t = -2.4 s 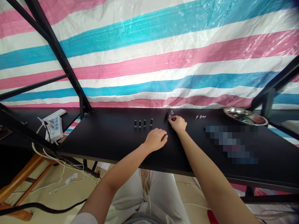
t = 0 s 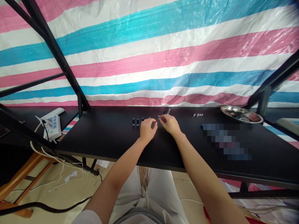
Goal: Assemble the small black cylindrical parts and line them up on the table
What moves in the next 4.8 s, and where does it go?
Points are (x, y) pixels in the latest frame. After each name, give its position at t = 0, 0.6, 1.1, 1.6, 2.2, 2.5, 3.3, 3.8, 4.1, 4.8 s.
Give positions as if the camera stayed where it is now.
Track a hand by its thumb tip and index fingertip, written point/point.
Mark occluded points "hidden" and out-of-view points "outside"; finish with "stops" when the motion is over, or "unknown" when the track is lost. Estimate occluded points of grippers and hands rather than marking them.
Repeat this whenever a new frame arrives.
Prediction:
small clear tube: (159, 117) (160, 117) (159, 118) (159, 119) hidden hidden hidden (153, 122) stops
small black cylindrical cap: (165, 113) (165, 113) (165, 113) (165, 113) (165, 113) (165, 113) (165, 113) (165, 113) (164, 113) (160, 120)
small clear tube: (169, 111) (169, 111) (169, 111) (169, 111) (169, 111) (169, 111) (169, 111) (169, 111) (166, 112) (162, 117)
left hand: (155, 123)/(156, 122) (155, 121)/(156, 120) (156, 123)/(159, 117) (156, 122)/(157, 120) (155, 122)/(156, 120) (150, 118)/(153, 118) (153, 119)/(155, 123) (161, 128)/(158, 134) (162, 128)/(159, 135) (159, 126)/(159, 117)
right hand: (159, 119)/(159, 119) (160, 119)/(159, 119) (160, 119)/(159, 119) (158, 120)/(158, 120) (156, 122)/(156, 122) (154, 122)/(158, 125) (159, 121)/(160, 121) (163, 116)/(167, 116) (162, 115)/(164, 117) (160, 121)/(161, 123)

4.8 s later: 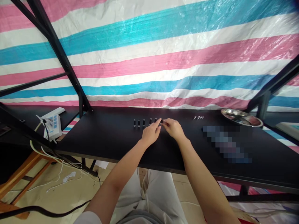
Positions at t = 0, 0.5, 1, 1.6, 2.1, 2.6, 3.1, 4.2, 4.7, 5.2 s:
small clear tube: (164, 118) (161, 122) (161, 120) (161, 121) (161, 123) (160, 124) (160, 124) (160, 124) (160, 125) (161, 122)
left hand: (160, 127)/(161, 119) (156, 124)/(157, 122) (157, 122)/(156, 121) (159, 124)/(158, 122) (157, 124)/(158, 122) (157, 126)/(159, 126) (160, 135)/(161, 132) (160, 134)/(160, 132) (160, 132)/(161, 131) (159, 124)/(157, 119)
right hand: (162, 123)/(162, 124) (160, 123)/(157, 122) (163, 121)/(160, 119) (164, 121)/(160, 119) (161, 122)/(162, 122) (158, 124)/(161, 126) (161, 127)/(162, 124) (160, 126)/(161, 124) (160, 125)/(161, 126) (160, 123)/(161, 123)

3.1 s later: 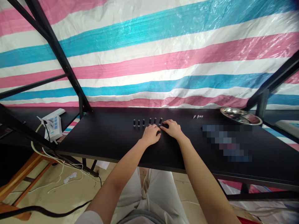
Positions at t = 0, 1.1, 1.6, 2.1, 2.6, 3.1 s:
small black cylindrical cap: (161, 120) (161, 120) (160, 121) (157, 121) (155, 120) (156, 122)
small clear tube: (160, 124) (160, 124) (159, 124) (160, 121) (163, 118) (159, 123)
left hand: (160, 134)/(160, 132) (160, 134)/(160, 132) (160, 131)/(160, 131) (158, 123)/(157, 119) (156, 121)/(155, 119) (157, 123)/(157, 121)

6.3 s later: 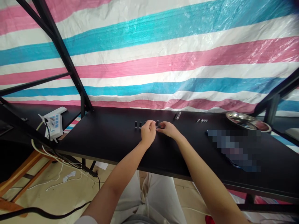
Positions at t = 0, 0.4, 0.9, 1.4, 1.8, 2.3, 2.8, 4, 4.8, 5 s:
small clear tube: (156, 127) (157, 127) (162, 122) (162, 121) (162, 122) (162, 121) (168, 120) (171, 122) (178, 118) (178, 118)
left hand: (153, 122)/(155, 123) (153, 122)/(156, 124) (161, 126)/(157, 119) (159, 125)/(158, 122) (159, 125)/(158, 123) (159, 124)/(157, 126) (157, 122)/(155, 125) (161, 132)/(163, 133) (164, 135)/(166, 136) (164, 134)/(166, 136)
right hand: (157, 130)/(159, 126) (157, 127)/(158, 127) (163, 123)/(161, 122) (162, 123)/(160, 121) (163, 122)/(162, 125) (164, 122)/(164, 127) (171, 120)/(171, 122) (171, 122)/(172, 125) (175, 119)/(176, 120) (174, 119)/(176, 120)

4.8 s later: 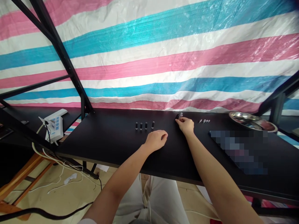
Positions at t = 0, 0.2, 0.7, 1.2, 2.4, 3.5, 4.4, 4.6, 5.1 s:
small black cylindrical cap: (153, 124) (153, 124) (153, 124) (153, 124) (154, 126) (161, 127) (159, 126) (157, 126) (160, 129)
small clear tube: (152, 128) (152, 128) (152, 128) (152, 128) hidden (165, 127) (165, 121) (162, 125) (162, 125)
left hand: (166, 136)/(168, 137) (165, 136)/(167, 137) (165, 136)/(167, 137) (165, 136)/(167, 137) (155, 129)/(156, 125) (161, 127)/(161, 128) (161, 127)/(159, 126) (161, 126)/(160, 126) (160, 127)/(162, 126)
right hand: (176, 120)/(177, 120) (176, 120)/(177, 121) (176, 120)/(177, 121) (177, 121)/(180, 121) (170, 125)/(169, 127) (168, 121)/(170, 130) (172, 119)/(170, 123) (165, 124)/(165, 126) (162, 130)/(160, 129)

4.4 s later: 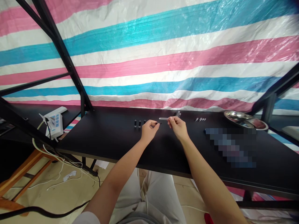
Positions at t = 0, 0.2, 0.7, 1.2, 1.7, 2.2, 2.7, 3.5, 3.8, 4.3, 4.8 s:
black-capped small tube: (144, 122) (144, 122) (144, 122) (144, 122) (144, 122) (144, 122) (144, 122) (144, 122) (144, 122) (147, 124) (150, 126)
small black cylindrical cap: (156, 123) (155, 124) (158, 126) (161, 128) (174, 120) (174, 120) (174, 119) hidden hidden hidden hidden
small clear tube: (163, 119) (160, 122) (159, 122) (163, 127) hidden hidden hidden (181, 118) stops
left hand: (159, 124)/(157, 123) (159, 123)/(157, 124) (158, 124)/(159, 123) (160, 126)/(163, 126) (160, 126)/(163, 126) (161, 128)/(164, 128) (161, 129)/(164, 130) (162, 129)/(165, 130) (154, 124)/(154, 119) (150, 125)/(144, 117) (152, 126)/(153, 126)
right hand: (170, 117)/(167, 121) (163, 122)/(162, 124) (159, 127)/(158, 127) (158, 133)/(161, 133) (173, 123)/(175, 124) (174, 122)/(174, 124) (173, 122)/(174, 123) (177, 122)/(178, 122) (177, 123)/(178, 123) (174, 122)/(175, 126) (165, 123)/(166, 128)

